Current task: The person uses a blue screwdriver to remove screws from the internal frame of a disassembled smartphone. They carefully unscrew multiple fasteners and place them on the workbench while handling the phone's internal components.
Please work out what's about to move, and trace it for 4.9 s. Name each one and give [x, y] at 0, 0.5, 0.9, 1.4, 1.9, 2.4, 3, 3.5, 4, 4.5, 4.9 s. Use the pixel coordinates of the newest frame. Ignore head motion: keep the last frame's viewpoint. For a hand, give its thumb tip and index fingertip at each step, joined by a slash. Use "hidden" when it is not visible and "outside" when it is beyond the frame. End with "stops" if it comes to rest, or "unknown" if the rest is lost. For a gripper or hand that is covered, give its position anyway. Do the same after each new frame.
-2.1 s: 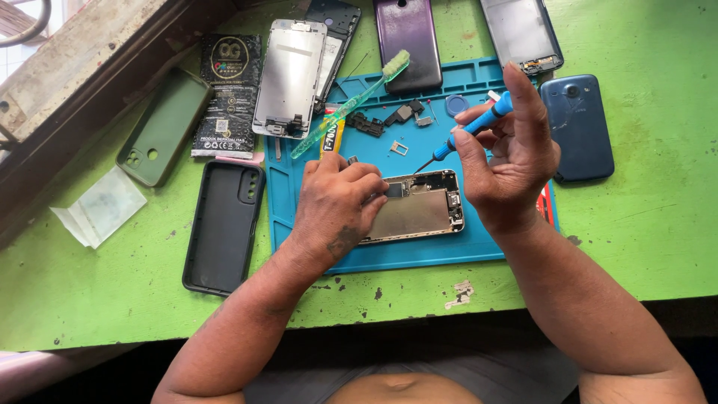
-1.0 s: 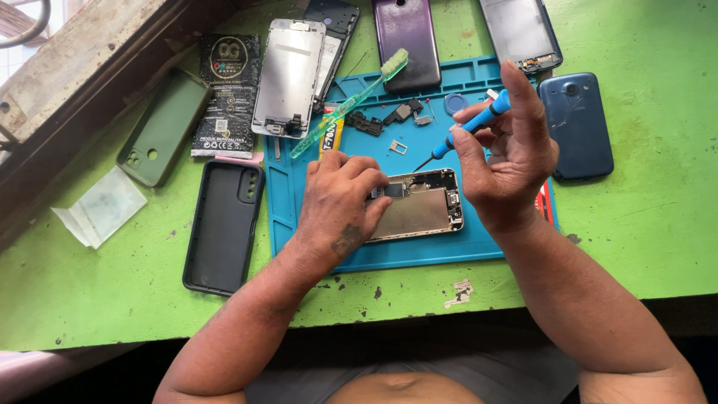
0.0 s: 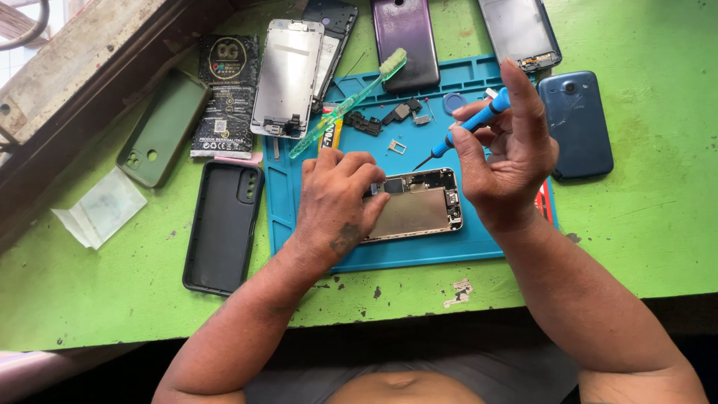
blue screwdriver: [466, 129] [466, 128] [467, 126] [466, 127] [465, 127] [464, 127] [462, 128] [463, 129] [460, 132] [451, 135] [449, 135]
left hand: [389, 195]/[379, 181] [387, 195]/[379, 183] [387, 196]/[379, 185] [387, 197]/[377, 186] [387, 198]/[377, 189] [392, 197]/[381, 184] [370, 205]/[365, 183] [374, 195]/[372, 191] [364, 199]/[390, 185] [396, 191]/[393, 188] [393, 188]/[392, 189]
right hand: [457, 124]/[510, 67] [458, 125]/[510, 66] [460, 124]/[510, 66] [459, 125]/[510, 67] [458, 125]/[510, 67] [457, 125]/[509, 67] [455, 126]/[506, 68] [456, 127]/[506, 68] [453, 129]/[501, 72] [443, 135]/[484, 79] [441, 136]/[477, 81]

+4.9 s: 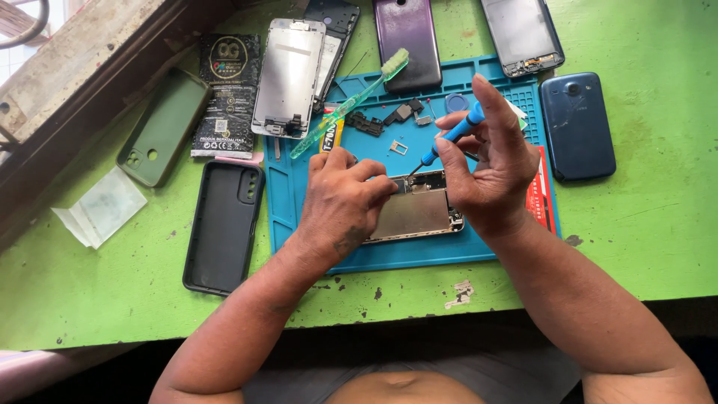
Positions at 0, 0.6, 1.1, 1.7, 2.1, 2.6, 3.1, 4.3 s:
blue screwdriver: [451, 137] [450, 139] [447, 141] [444, 145] [442, 147] [440, 148] [438, 148] [431, 154]
right hand: [442, 137]/[480, 83] [441, 139]/[477, 87] [439, 140]/[474, 91] [434, 143]/[465, 97] [430, 147]/[459, 103] [428, 149]/[457, 105] [428, 148]/[454, 106] [423, 152]/[439, 119]

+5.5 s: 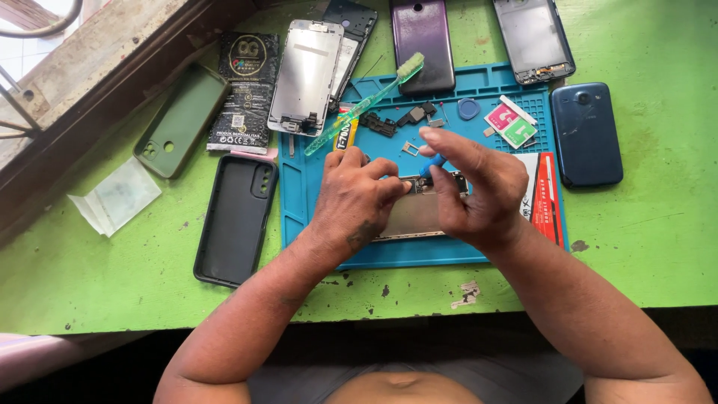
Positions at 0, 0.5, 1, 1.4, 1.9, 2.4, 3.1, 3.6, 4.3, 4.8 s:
blue screwdriver: [435, 163] [436, 168] [434, 167] [433, 163] [437, 167] [430, 169] [430, 169] [430, 169] [448, 159] [478, 135]
right hand: [433, 162]/[426, 136] [428, 163]/[427, 144] [433, 161]/[421, 143] [434, 156]/[422, 143] [425, 159]/[423, 147] [431, 161]/[418, 152] [420, 166]/[416, 155] [432, 161]/[420, 148] [444, 158]/[450, 128] [478, 130]/[517, 80]

